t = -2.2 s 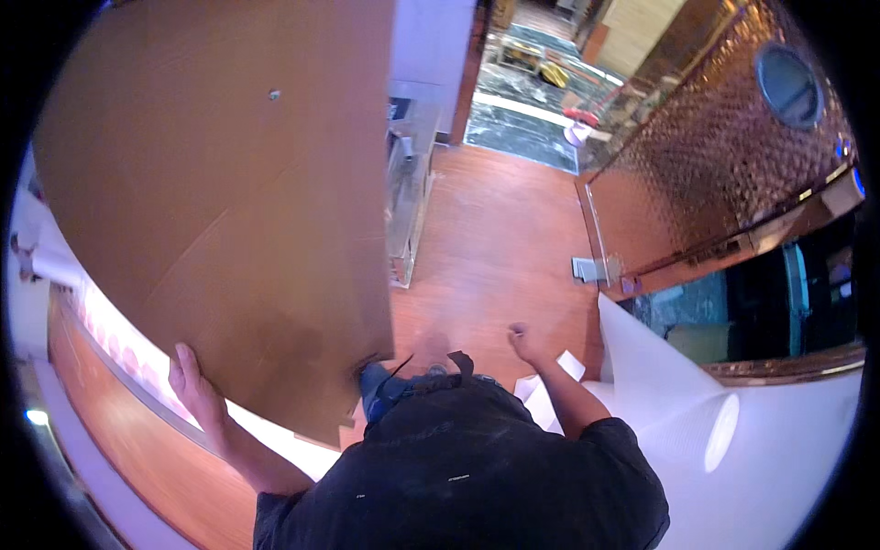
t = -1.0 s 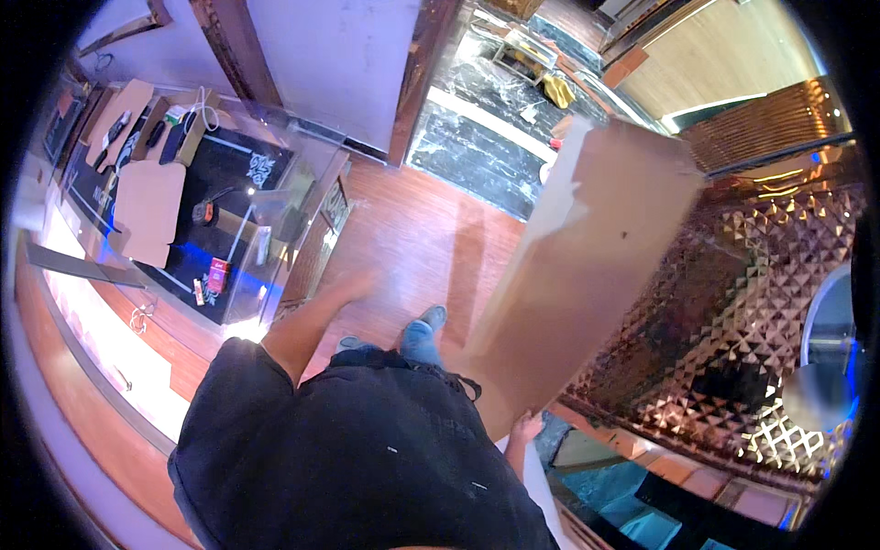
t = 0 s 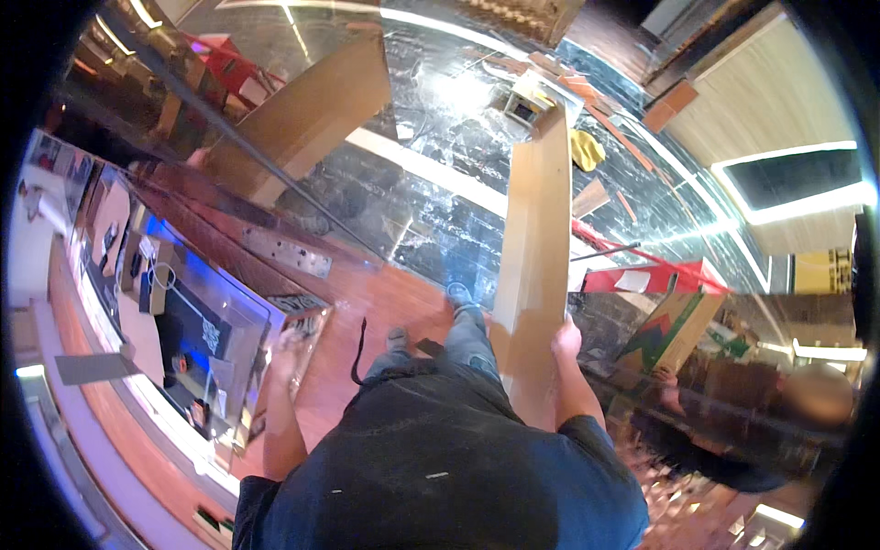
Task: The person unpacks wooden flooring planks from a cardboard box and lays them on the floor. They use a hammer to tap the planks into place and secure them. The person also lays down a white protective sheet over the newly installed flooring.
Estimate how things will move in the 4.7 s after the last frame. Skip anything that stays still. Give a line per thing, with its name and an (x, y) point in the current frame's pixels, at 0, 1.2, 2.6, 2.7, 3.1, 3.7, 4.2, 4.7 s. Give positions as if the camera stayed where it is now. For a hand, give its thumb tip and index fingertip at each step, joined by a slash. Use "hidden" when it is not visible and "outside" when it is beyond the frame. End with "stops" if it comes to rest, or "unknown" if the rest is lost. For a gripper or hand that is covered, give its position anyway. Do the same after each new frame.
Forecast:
left hand: (296, 336)/(299, 331) (469, 438)/(470, 436) (375, 488)/(376, 484) (394, 512)/(397, 509) outside outside outside outside
right hand: (560, 319)/(562, 316) (452, 261)/(454, 252) (244, 492)/(245, 489) (270, 508)/(271, 501) outside/(278, 545) outside outside outside

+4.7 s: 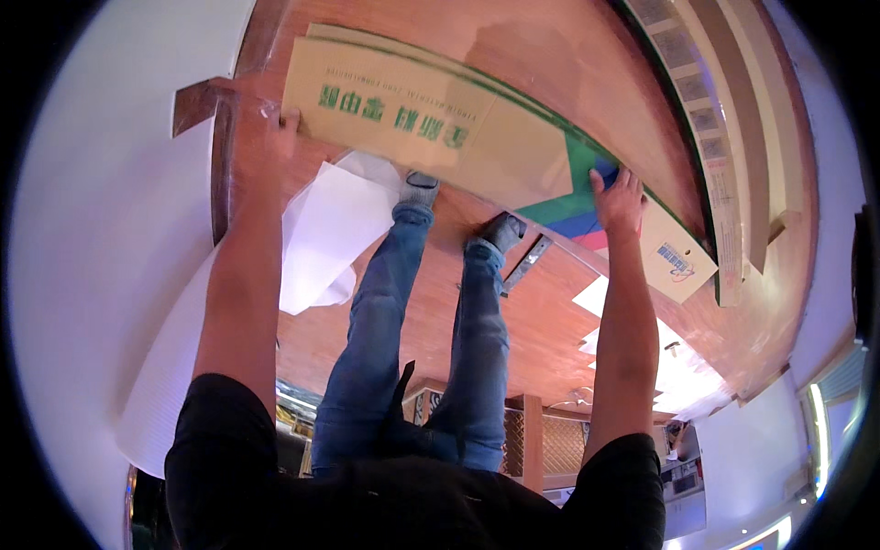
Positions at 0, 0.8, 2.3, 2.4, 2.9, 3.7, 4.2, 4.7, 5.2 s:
long cardboard flooring box with colored chevrons: (512, 158) (522, 192) (558, 185) (565, 173) (537, 194) (581, 218) stops
left hand: (297, 109)/(289, 108) (354, 164)/(374, 155) (499, 111)/(467, 96) (505, 85)/(471, 77) (507, 127)/(495, 95) (315, 290)/(307, 291) (453, 338)/(450, 331) (434, 429)/(431, 423) (385, 469)/(388, 464)
right hand: (595, 172)/(628, 163) (628, 264)/(618, 247) (651, 235)/(654, 236) (658, 214)/(661, 216) (642, 210)/(651, 201) (441, 404)/(439, 403) (416, 427)/(411, 420) (422, 463)/(421, 453) (409, 457)/(406, 452)

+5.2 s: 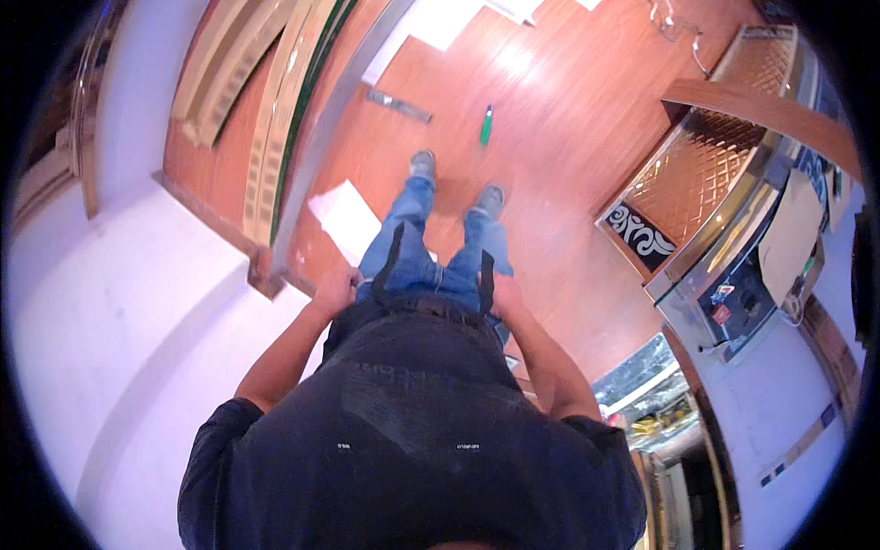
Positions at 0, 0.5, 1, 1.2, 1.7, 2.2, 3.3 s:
green utility knife: (487, 126) (487, 126) (487, 126) (487, 126) (487, 126) (305, 129) (237, 245)
left hand: (350, 291)/(357, 287) (325, 344)/(331, 341) (318, 255)/(322, 255) (340, 262)/(342, 262) (364, 239)/(364, 237) (342, 205)/(343, 203) (359, 222)/(368, 230)
right hand: (484, 284)/(488, 285) (437, 281)/(449, 295) (501, 131)/(507, 135) (477, 120)/(483, 125) (463, 101)/(471, 103) (312, 124)/(318, 116) (232, 230)/(236, 233)

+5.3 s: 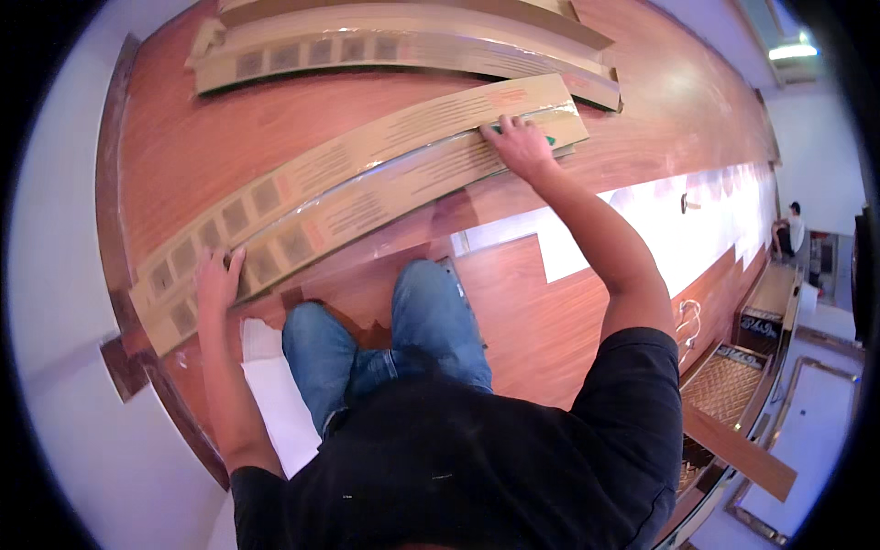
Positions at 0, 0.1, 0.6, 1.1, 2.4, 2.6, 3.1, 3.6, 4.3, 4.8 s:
long cardboard flooring box with colored chevrons: (360, 186) (360, 186) (386, 175) (362, 191) (398, 181) (394, 179) (393, 156) (339, 161) stops
green utility knife: (529, 136) (565, 124) (599, 138) (529, 337) hidden hidden hidden (529, 372) stops
left hand: (241, 257)/(228, 260) (242, 259)/(227, 258) (262, 263)/(241, 254) (330, 332)/(314, 301) (265, 103)/(272, 115) (276, 112)/(273, 122) (365, 159)/(345, 125) (358, 243)/(348, 203) (305, 233)/(311, 197) (300, 241)/(316, 200)
right hand: (507, 137)/(495, 122) (543, 128)/(533, 115) (588, 135)/(589, 125) (523, 328)/(529, 324) (505, 180)/(530, 168) (502, 183)/(527, 170) (507, 175)/(531, 164) (516, 392)/(515, 388) (500, 360)/(512, 356) (497, 367)/(505, 364)

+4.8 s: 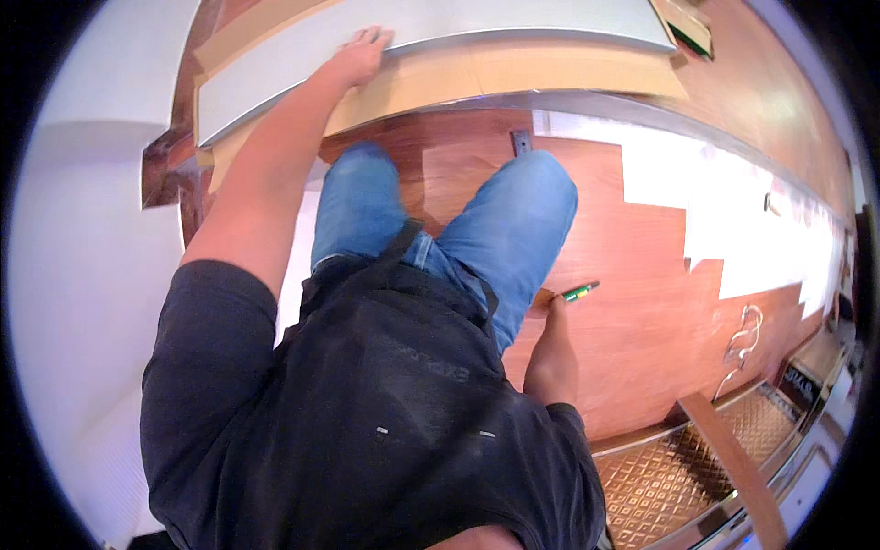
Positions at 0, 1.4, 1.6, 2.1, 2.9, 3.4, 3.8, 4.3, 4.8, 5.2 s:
green utility knife: (577, 291) (577, 291) (577, 291) (577, 291) (577, 291) (577, 291) (577, 291) (577, 291) (577, 291) (648, 334)
flat metal pull bar: (521, 142) (521, 142) (521, 142) (545, 166) (584, 226) stops
left hand: (365, 66)/(391, 32) (366, 62)/(372, 31) (367, 67)/(371, 32) (358, 75)/(366, 30) (363, 86)/(374, 44) (309, 322)/(314, 319) (373, 229)/(356, 220) (561, 383)/(530, 365) (681, 357)/(663, 351) (662, 373)/(655, 368)
right hand: (540, 286)/(549, 288) (502, 228)/(505, 203) (530, 184)/(548, 180) (533, 198)/(549, 195) (544, 229)/(555, 242) (495, 459)/(490, 454) (539, 514)/(533, 501) (619, 503)/(607, 500) (656, 444)/(646, 442) (664, 335)/(658, 345)

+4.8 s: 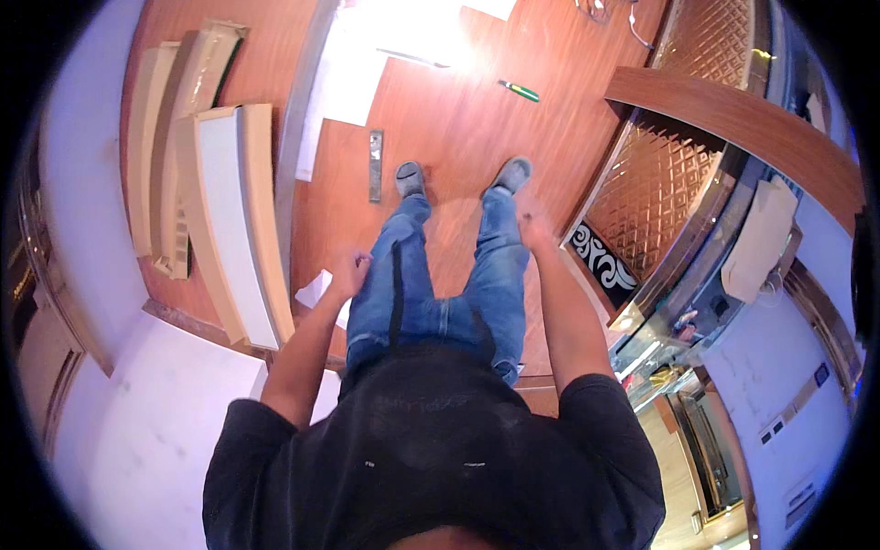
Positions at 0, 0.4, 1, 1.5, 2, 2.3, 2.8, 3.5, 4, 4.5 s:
green utility knife: (520, 91) (514, 87) (512, 154) (713, 86) outside hidden hidden hidden hidden hidden
left hand: (369, 260)/(369, 261) (390, 255)/(391, 253) (447, 239)/(444, 234) (462, 79)/(462, 88) unknown
right hand: (521, 220)/(525, 218) (511, 102)/(522, 108) (495, 192)/(497, 184) (681, 106)/(682, 116) (713, 12)/(708, 28) outside unknown

